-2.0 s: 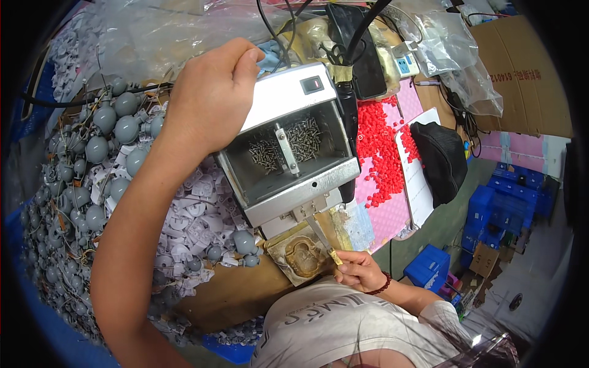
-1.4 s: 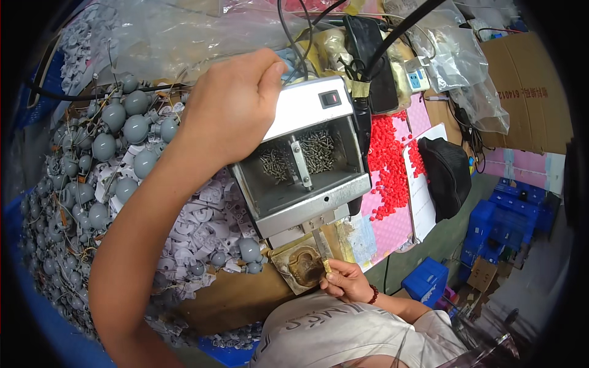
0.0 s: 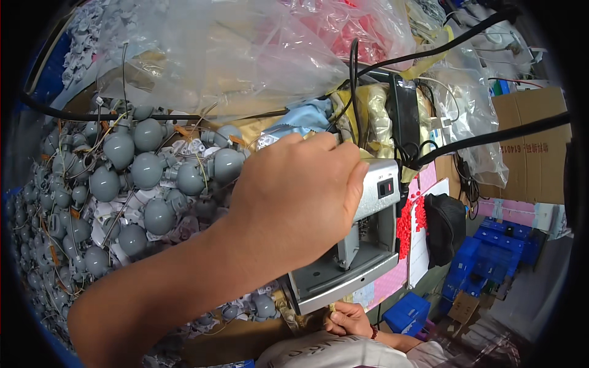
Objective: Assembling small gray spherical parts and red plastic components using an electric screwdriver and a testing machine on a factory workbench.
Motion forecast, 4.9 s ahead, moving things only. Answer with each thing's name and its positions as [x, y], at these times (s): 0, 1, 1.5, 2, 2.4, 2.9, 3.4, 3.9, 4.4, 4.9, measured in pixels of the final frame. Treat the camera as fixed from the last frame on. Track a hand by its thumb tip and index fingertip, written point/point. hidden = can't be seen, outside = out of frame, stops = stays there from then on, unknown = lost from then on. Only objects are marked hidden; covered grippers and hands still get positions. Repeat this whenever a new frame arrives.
silver screw feeder machine: [348, 237] [352, 237] [349, 240] [349, 243] [348, 243] [349, 245] [347, 243] [348, 250] [340, 244] [336, 242]
flat metal file with taped red handle: [331, 308] hidden hidden hidden hidden hidden [345, 304] [345, 302] [345, 301] [344, 315]
left hand: [354, 169]/[336, 175] [360, 173]/[337, 178] [353, 171]/[337, 178] [355, 169]/[334, 177] [357, 167]/[334, 176] [344, 177]/[339, 178] [357, 162]/[332, 173] [344, 176]/[339, 177] [355, 162]/[332, 173] [354, 151]/[326, 158]
right hand: [331, 317]/[319, 309] [332, 314]/[322, 306] [338, 309]/[327, 309] [339, 307]/[328, 306] [339, 302]/[332, 308] [338, 307]/[328, 306] [344, 308]/[332, 300] [340, 306]/[332, 308] [341, 312]/[331, 304] [342, 325]/[331, 317]

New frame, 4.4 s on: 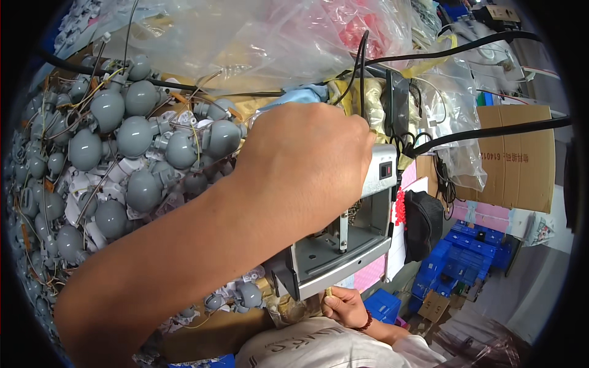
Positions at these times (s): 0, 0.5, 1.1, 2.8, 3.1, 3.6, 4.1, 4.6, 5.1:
silver screw feeder machine: [341, 225] [328, 217] [322, 213] [283, 187] [281, 188] [282, 188] [284, 190] [285, 187] [299, 196]
flat metal file with taped red handle: [328, 292] [327, 306] [325, 305] [327, 280] [327, 277] [328, 280] [329, 276] [315, 294] [322, 293]
left hand: [358, 144]/[334, 154] [359, 133]/[329, 138] [366, 131]/[331, 129] [331, 99]/[297, 95] [330, 98]/[297, 98] [327, 99]/[297, 100] [329, 99]/[298, 101] [329, 98]/[298, 100] [330, 139]/[307, 116]
right hand: [324, 302]/[313, 294] [325, 316]/[313, 307] [324, 316]/[313, 307] [332, 291]/[318, 288] [330, 291]/[316, 287] [334, 294]/[322, 288] [334, 288]/[320, 284] [325, 301]/[314, 295] [339, 287]/[334, 279]

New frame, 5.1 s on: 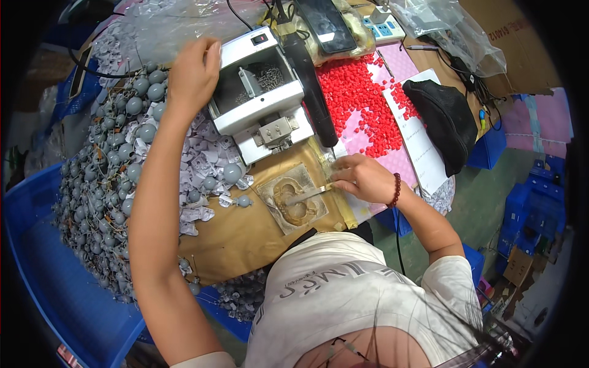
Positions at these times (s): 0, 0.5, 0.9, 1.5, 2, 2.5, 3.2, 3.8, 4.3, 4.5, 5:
black electric screwdriver: [309, 86] [309, 86] [367, 73] [351, 131] [358, 147] [347, 152] [306, 83] [338, 108] [349, 109] [332, 145] [331, 128]
left hand: [214, 46]/[212, 45] [269, 172]/[237, 148] [280, 161]/[234, 136] [276, 156]/[230, 134] [276, 157]/[230, 134] [275, 157]/[231, 134] stops
right hand: [342, 184]/[337, 176] [316, 100]/[320, 80] [332, 103]/[345, 78] [277, 144]/[286, 107] [278, 151]/[287, 106] [274, 154]/[279, 110] [271, 128]/[274, 86] [275, 138]/[280, 87] [274, 139]/[283, 93] [268, 145]/[258, 118] [261, 142]/[254, 107]

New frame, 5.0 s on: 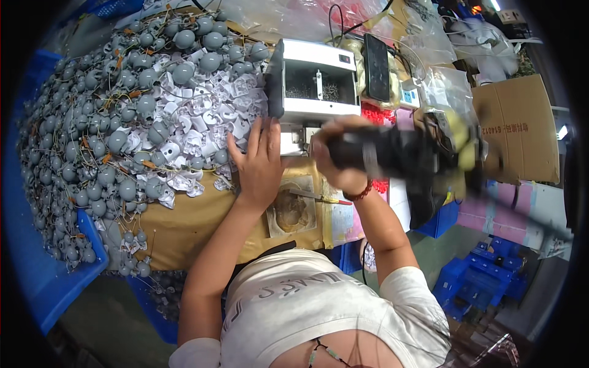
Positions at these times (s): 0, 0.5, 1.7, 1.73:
black electric screwdriver: [382, 152] [372, 117] [391, 136] [388, 134]
right hand: [314, 139]/[331, 107] [320, 138]/[338, 107] [380, 135]/[378, 134] [381, 134]/[378, 134]

